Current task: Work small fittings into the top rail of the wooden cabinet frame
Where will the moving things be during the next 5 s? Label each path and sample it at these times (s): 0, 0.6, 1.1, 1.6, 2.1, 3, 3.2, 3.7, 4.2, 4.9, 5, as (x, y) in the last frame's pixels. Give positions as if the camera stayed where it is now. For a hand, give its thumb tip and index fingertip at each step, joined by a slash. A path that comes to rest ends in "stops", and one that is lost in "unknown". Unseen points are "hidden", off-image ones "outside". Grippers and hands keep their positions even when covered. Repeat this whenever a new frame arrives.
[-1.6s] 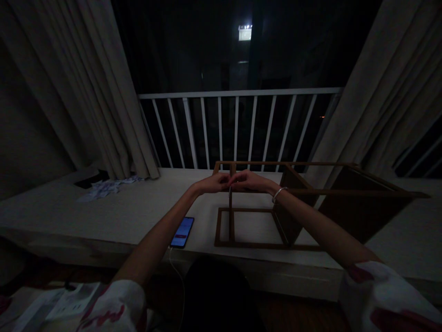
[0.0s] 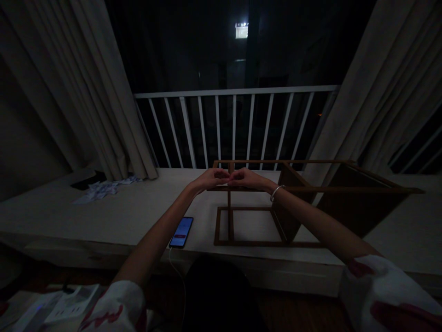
small metal hex key: (226, 182) (228, 179) (229, 178) (230, 177) (231, 176) (231, 176) (232, 176) (233, 177) (234, 178) (235, 184) (235, 184)
left hand: (231, 181)/(231, 178) (231, 177)/(227, 176) (233, 177)/(232, 176) (234, 179)/(236, 178) (232, 181)/(236, 181) (233, 184)/(234, 186) stops
right hand: (231, 186)/(230, 185) (231, 185)/(230, 185) (232, 185)/(231, 185) (232, 183)/(231, 185) (232, 181)/(233, 182) (231, 181)/(233, 178) (232, 181)/(234, 178) (232, 182)/(237, 178) (232, 182)/(236, 179) (234, 182)/(233, 180) (235, 182)/(233, 180)

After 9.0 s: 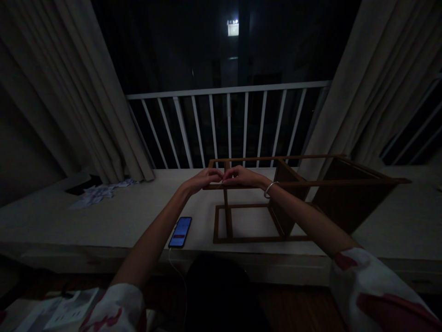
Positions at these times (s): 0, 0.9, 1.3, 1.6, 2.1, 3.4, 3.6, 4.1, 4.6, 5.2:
small metal hex key: (220, 183) (221, 182) (221, 181) (221, 181) (222, 180) (226, 172) stops
right hand: (227, 185)/(224, 183) (226, 185)/(225, 184) (226, 184)/(225, 184) (226, 185)/(226, 185) (227, 184)/(226, 184) (228, 172)/(228, 174) (228, 173)/(228, 174) (229, 172)/(228, 174) (228, 168)/(233, 175) (227, 171)/(236, 178)

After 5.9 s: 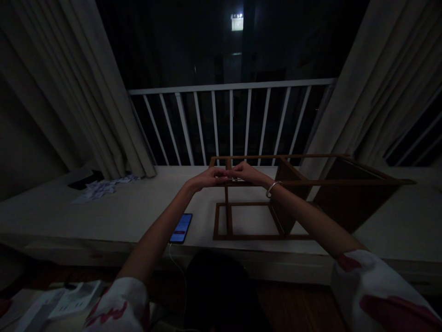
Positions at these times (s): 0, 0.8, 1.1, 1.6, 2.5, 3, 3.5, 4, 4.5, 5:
small metal hex key: (231, 175) (231, 181) (231, 184) (231, 184) (225, 180) (225, 179) (226, 177) (222, 180) stops
left hand: (230, 179)/(230, 182) (230, 180)/(228, 182) (230, 181)/(229, 181) (228, 180)/(228, 179) (221, 178)/(226, 176) (217, 173)/(222, 172) (214, 167)/(218, 167) (216, 177)/(214, 166) (217, 179)/(213, 165) (219, 181)/(212, 164)
right hand: (229, 173)/(237, 180) (230, 181)/(233, 186) (230, 182)/(233, 186) (230, 182)/(232, 185) (230, 184)/(224, 186) (235, 183)/(226, 186) (233, 181)/(232, 180) (230, 181)/(228, 180) (230, 182)/(229, 180) (221, 183)/(229, 182)

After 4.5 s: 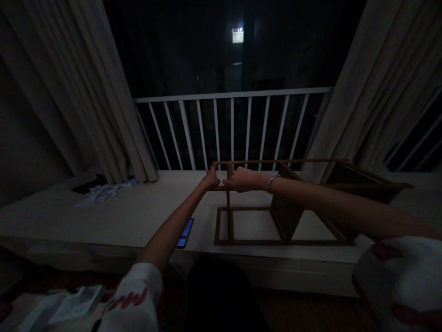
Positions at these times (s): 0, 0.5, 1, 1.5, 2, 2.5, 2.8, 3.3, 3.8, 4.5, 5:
small metal hex key: (223, 184) (221, 183) (220, 181) (221, 179) (225, 176) (229, 172) (228, 173) (230, 173) (226, 171) (227, 176) (227, 176)
left hand: (218, 183)/(215, 170) (221, 185)/(214, 169) (222, 186)/(214, 167) (221, 182)/(215, 167) (218, 176)/(217, 167) (229, 173)/(228, 176) (234, 181)/(231, 185) (232, 182)/(231, 185) stops
right hand: (232, 186)/(230, 184) (223, 187)/(231, 186) (223, 187)/(228, 186) (223, 181)/(230, 184) (226, 175)/(233, 180) (232, 174)/(233, 176) (230, 172)/(233, 175) (226, 172)/(233, 174) (226, 169)/(232, 173) (227, 169)/(227, 175) (228, 173)/(230, 178)

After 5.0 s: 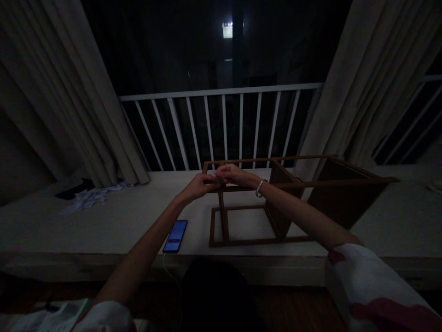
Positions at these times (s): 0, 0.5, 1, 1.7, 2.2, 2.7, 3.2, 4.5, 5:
right hand: (218, 174)/(221, 179) (218, 175)/(218, 179) (218, 176)/(217, 178) (217, 174)/(217, 178) (220, 181)/(225, 178) (222, 181)/(224, 181) (218, 179)/(228, 176) (218, 182)/(220, 177) (213, 183)/(216, 172)

